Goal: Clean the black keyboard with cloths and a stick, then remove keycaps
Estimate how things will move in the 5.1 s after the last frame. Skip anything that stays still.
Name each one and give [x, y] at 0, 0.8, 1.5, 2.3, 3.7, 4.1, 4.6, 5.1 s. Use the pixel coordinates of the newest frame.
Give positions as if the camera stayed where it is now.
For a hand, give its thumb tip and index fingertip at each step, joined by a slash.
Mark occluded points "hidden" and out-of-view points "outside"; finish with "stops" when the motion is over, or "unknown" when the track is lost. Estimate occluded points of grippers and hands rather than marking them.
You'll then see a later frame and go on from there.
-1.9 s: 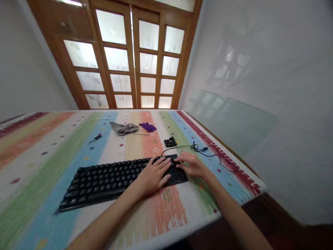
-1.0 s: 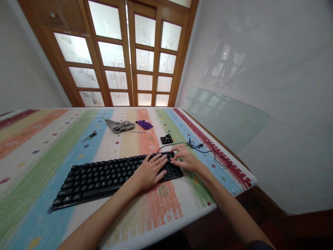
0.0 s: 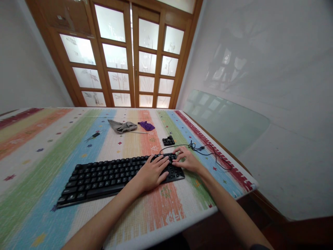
right hand: [173, 163]/[176, 165] [172, 163]/[175, 166] [171, 141]/[171, 142] [168, 137]/[167, 139] [176, 169]/[175, 168] [175, 168]/[177, 172] [175, 167]/[178, 172] [175, 167]/[178, 170]

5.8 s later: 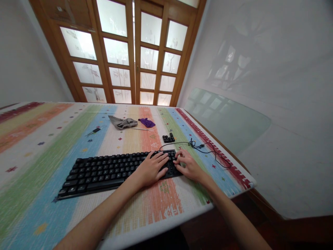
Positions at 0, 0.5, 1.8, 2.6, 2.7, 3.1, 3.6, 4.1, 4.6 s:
black keycap: hidden hidden hidden [162, 131] [163, 130] [165, 150] [166, 164] stops
right hand: [176, 163]/[178, 168] [178, 161]/[176, 167] [163, 137]/[162, 137] [162, 133]/[161, 133] [162, 132]/[162, 131] [165, 151]/[165, 149] [168, 166]/[164, 168] stops

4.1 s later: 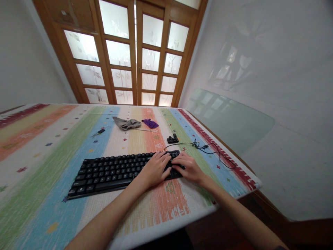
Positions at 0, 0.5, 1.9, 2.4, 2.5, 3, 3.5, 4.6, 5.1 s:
right hand: [174, 165]/[170, 166] [173, 165]/[169, 167] [174, 168]/[170, 170] [173, 168]/[170, 170] [173, 168]/[170, 170] [175, 155]/[177, 163] [170, 135]/[170, 136] stops

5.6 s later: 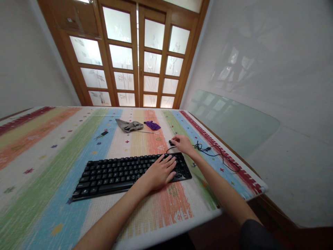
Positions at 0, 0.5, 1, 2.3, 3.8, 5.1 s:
black keycap: [171, 140] [179, 161] [178, 165] [178, 166] [178, 165] hidden
right hand: [172, 141]/[171, 142] [180, 161]/[178, 164] [180, 167]/[174, 166] [180, 167]/[178, 172] [180, 165]/[180, 172] [188, 157]/[184, 156]

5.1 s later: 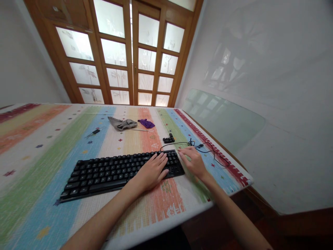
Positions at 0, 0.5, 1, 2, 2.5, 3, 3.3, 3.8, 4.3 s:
black keycap: hidden hidden hidden [168, 151] [169, 166] [167, 168] hidden hidden hidden
left hand: [168, 171]/[169, 160] [172, 179]/[174, 164] [172, 181]/[174, 163] [173, 180]/[169, 158] [172, 179]/[169, 158] [172, 178]/[168, 158] [172, 177]/[169, 159] [170, 176]/[168, 159] [169, 171]/[169, 159]
right hand: [181, 154]/[177, 154] [167, 138]/[165, 139] [164, 138]/[162, 140] [167, 152]/[170, 150] [170, 168]/[169, 169] [171, 169]/[166, 170] [168, 173]/[165, 172] [169, 178]/[162, 170] [182, 155]/[175, 153]

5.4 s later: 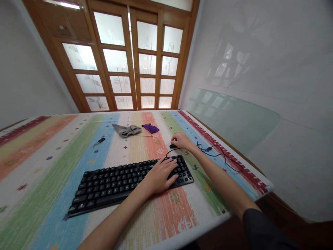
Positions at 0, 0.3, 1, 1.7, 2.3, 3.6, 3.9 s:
black keycap: hidden hidden [172, 141] [184, 160] [179, 171] stops
left hand: [177, 177]/[179, 167] [178, 177]/[180, 167] [178, 177]/[179, 164] [178, 176]/[179, 163] [179, 179]/[181, 168] [181, 177]/[182, 175] [179, 176]/[181, 174]
right hand: [171, 141]/[171, 143] [171, 143]/[171, 144] [171, 142]/[171, 143] [183, 160]/[184, 163] [181, 171]/[180, 174] [184, 175]/[181, 175] [186, 175]/[179, 176]

